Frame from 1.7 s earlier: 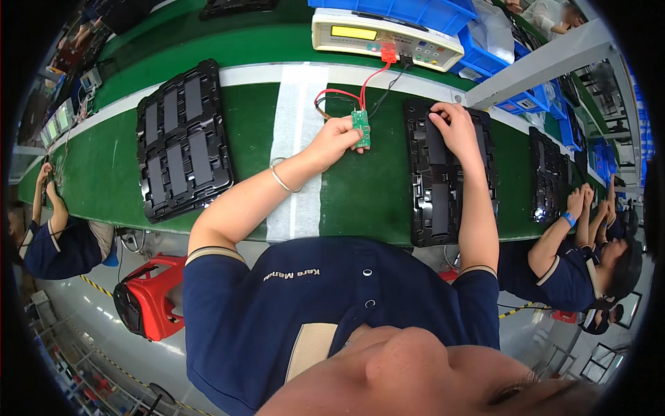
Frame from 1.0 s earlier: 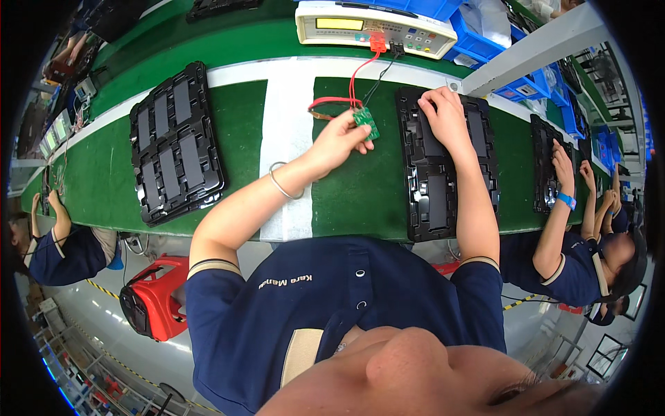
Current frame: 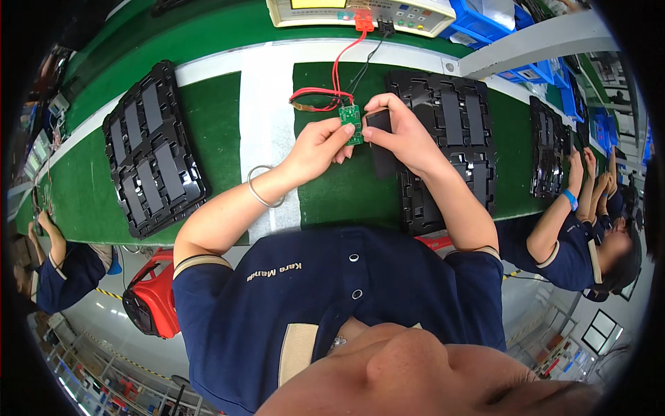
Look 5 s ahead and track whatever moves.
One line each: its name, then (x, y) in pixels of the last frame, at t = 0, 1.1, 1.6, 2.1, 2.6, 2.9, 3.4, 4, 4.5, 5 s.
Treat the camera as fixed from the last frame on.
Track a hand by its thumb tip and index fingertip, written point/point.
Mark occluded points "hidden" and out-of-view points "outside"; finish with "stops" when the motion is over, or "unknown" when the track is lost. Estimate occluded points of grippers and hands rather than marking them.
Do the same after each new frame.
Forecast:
green circuit board with test leads: (351, 125) (350, 136) (347, 138) (346, 129) (345, 124) (347, 127) (342, 124) (342, 125) (347, 129) (349, 135)
flat black battery: (381, 144) (371, 146) (368, 147) (367, 141) (377, 142) (439, 107) (433, 117) (425, 118) stops
flat black battery: (452, 118) (452, 118) (452, 118) (452, 118) (452, 118) (452, 119) (451, 121) (450, 123) (438, 120) (373, 146)
left hand: (351, 127)/(354, 143) (354, 136)/(344, 153) (349, 133)/(345, 151) (346, 125)/(347, 143) (346, 120)/(345, 140) (346, 123)/(344, 144) (341, 120)/(341, 141) (341, 120)/(341, 142) (347, 124)/(345, 144) (352, 128)/(346, 149)
right hand: (365, 133)/(367, 110) (359, 136)/(360, 117) (354, 140)/(356, 121) (356, 129)/(363, 114) (362, 132)/(366, 112) (434, 90)/(440, 80) (426, 99)/(429, 88) (438, 84)/(448, 86) (421, 117)/(424, 92) (360, 136)/(359, 110)

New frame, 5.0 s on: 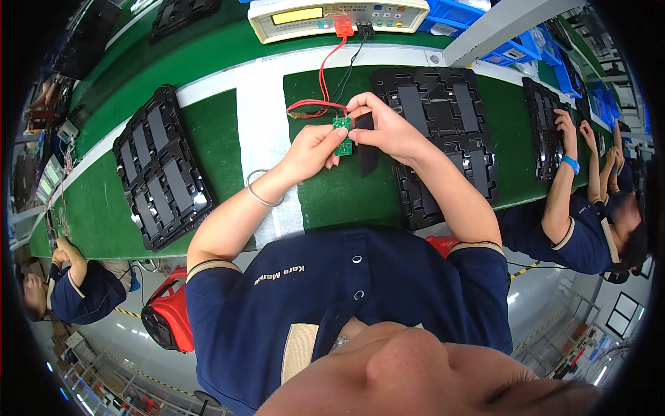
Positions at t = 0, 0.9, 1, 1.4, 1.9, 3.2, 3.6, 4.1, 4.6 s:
flat black battery: (366, 145) (363, 146) (363, 146) (362, 145) (366, 140) (442, 107) stops
flat black battery: (465, 107) (465, 107) (465, 107) (465, 107) (465, 107) (470, 103) (418, 107) (369, 137) (365, 141)
right hand: (352, 136)/(348, 111) (346, 136)/(350, 123) (346, 136)/(351, 124) (345, 134)/(350, 120) (350, 127)/(353, 107) (456, 73)/(460, 69) (416, 88)/(409, 64) (353, 126)/(354, 104) (350, 132)/(350, 115)

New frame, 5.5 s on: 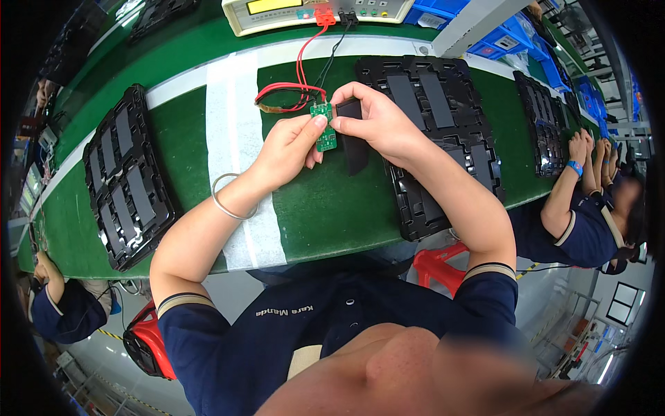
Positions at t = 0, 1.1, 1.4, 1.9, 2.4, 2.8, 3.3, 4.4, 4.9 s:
flat black battery: (352, 136) (351, 138) (351, 139) (353, 138) (352, 134) (457, 83) (465, 96) stops
flat black battery: (482, 166) (482, 166) (482, 166) (482, 166) (482, 166) (482, 166) (482, 166) (478, 163) (359, 129)
right hand: (333, 127)/(332, 110) (333, 128)/(331, 115) (332, 129)/(331, 116) (333, 126)/(332, 113) (335, 121)/(336, 99) (454, 58)/(452, 48) (461, 84)/(463, 66) (472, 155)/(475, 129) (341, 120)/(340, 96)

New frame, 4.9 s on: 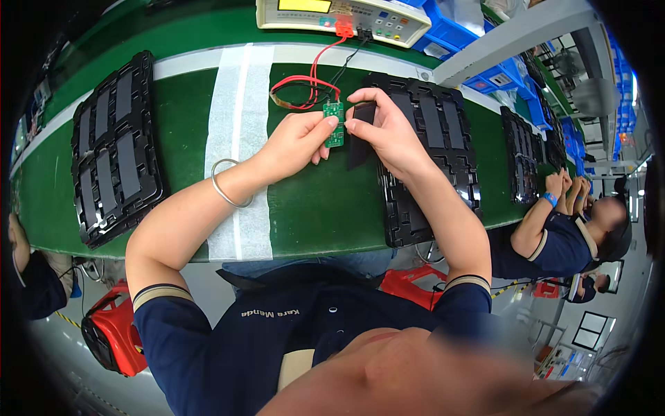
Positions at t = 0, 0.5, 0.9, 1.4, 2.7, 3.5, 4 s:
flat black battery: (361, 136) (359, 138) (357, 140) (355, 137) (473, 182) (460, 187) (463, 187)
right hand: (348, 124)/(349, 102) (345, 128)/(348, 105) (342, 126)/(346, 105) (342, 120)/(345, 99) (471, 167)/(477, 154) (459, 164)/(465, 157) (462, 163)/(467, 156)

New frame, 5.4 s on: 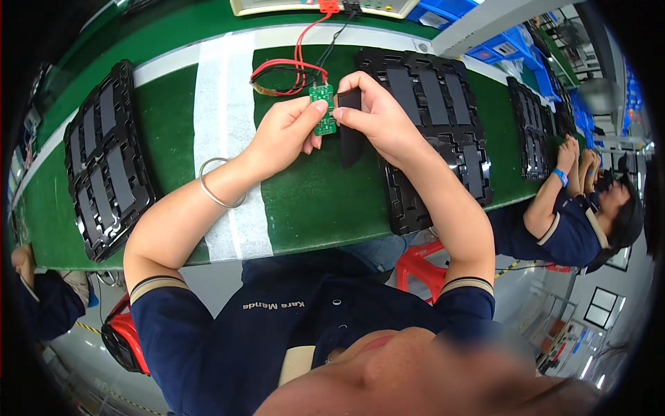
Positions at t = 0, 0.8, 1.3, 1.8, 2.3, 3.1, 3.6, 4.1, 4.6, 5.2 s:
flat black battery: (350, 128) (351, 124) (350, 128) (345, 134) (353, 126) (462, 188) stops
flat black battery: (421, 179) (421, 179) (421, 179) (421, 179) (421, 179) (421, 179) (434, 182) (367, 129) (350, 122) (349, 123)
left hand: (323, 104)/(328, 123) (329, 109)/(319, 133) (330, 114)/(320, 132) (322, 113)/(322, 127) (317, 98)/(320, 114) (317, 107)/(309, 131) (329, 114)/(316, 135) (319, 99)/(320, 120) (324, 103)/(325, 125) (324, 111)/(316, 133)
right hand: (335, 116)/(338, 96) (335, 111)/(339, 94) (332, 115)/(337, 101) (327, 118)/(329, 102) (331, 105)/(336, 88) (457, 161)/(456, 138) (430, 165)/(440, 152) (352, 124)/(338, 91) (333, 113)/(332, 91) (331, 120)/(331, 98)

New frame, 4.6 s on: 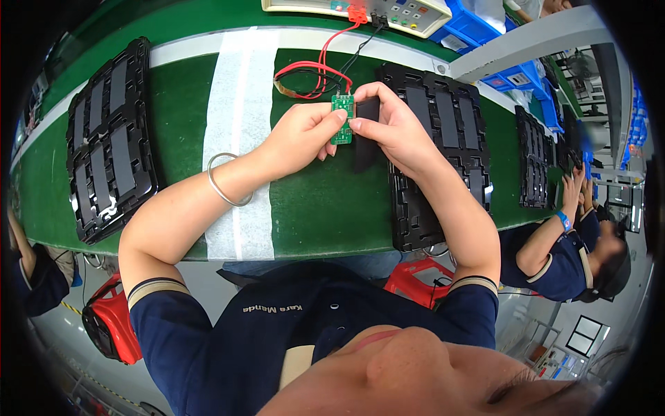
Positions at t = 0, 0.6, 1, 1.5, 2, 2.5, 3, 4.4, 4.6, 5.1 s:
green circuit board with test leads: (342, 120) (338, 124) (339, 129) (339, 124) (341, 125) (338, 122) (341, 123) (345, 137) (346, 136) (353, 127)
flat black battery: (419, 111) (419, 111) (419, 111) (419, 111) (419, 111) (419, 111) (419, 111) (419, 111) (419, 111) (452, 94)
flat black battery: (447, 120) (447, 120) (447, 120) (447, 120) (447, 120) (447, 120) (447, 120) (447, 120) (447, 120) (486, 105)
flat black battery: (469, 124) (469, 124) (469, 124) (469, 124) (469, 124) (469, 124) (469, 124) (469, 124) (469, 124) (509, 114)
flat black battery: (477, 187) (477, 187) (477, 187) (477, 187) (477, 187) (477, 187) (477, 187) (477, 187) (477, 187) (514, 199)
flat black battery: (463, 208) (463, 208) (463, 208) (463, 208) (463, 208) (463, 208) (463, 208) (463, 208) (463, 208) (491, 204)
flat black battery: (366, 134) (364, 136) (365, 142) (365, 138) (365, 139) (364, 138) (365, 141) (431, 201) (431, 201) (459, 201)
black plastic tray: (439, 156) (439, 156) (439, 156) (439, 156) (439, 156) (439, 156) (439, 156) (439, 156) (441, 155) (479, 155)
left hand: (344, 112)/(341, 134) (342, 120)/(330, 141) (345, 122)/(331, 145) (341, 114)/(333, 141) (341, 116)/(335, 142) (342, 113)/(339, 136) (345, 117)/(337, 139) (349, 133)/(333, 155) (350, 131)/(333, 153) (356, 123)/(341, 146)
right hand: (351, 124)/(352, 101) (347, 130)/(350, 108) (347, 134)/(349, 113) (349, 130)/(353, 109) (349, 129)/(352, 110) (348, 125)/(351, 108) (351, 129)/(353, 111) (481, 181)/(488, 177) (482, 180)/(490, 176) (521, 191)/(520, 160)

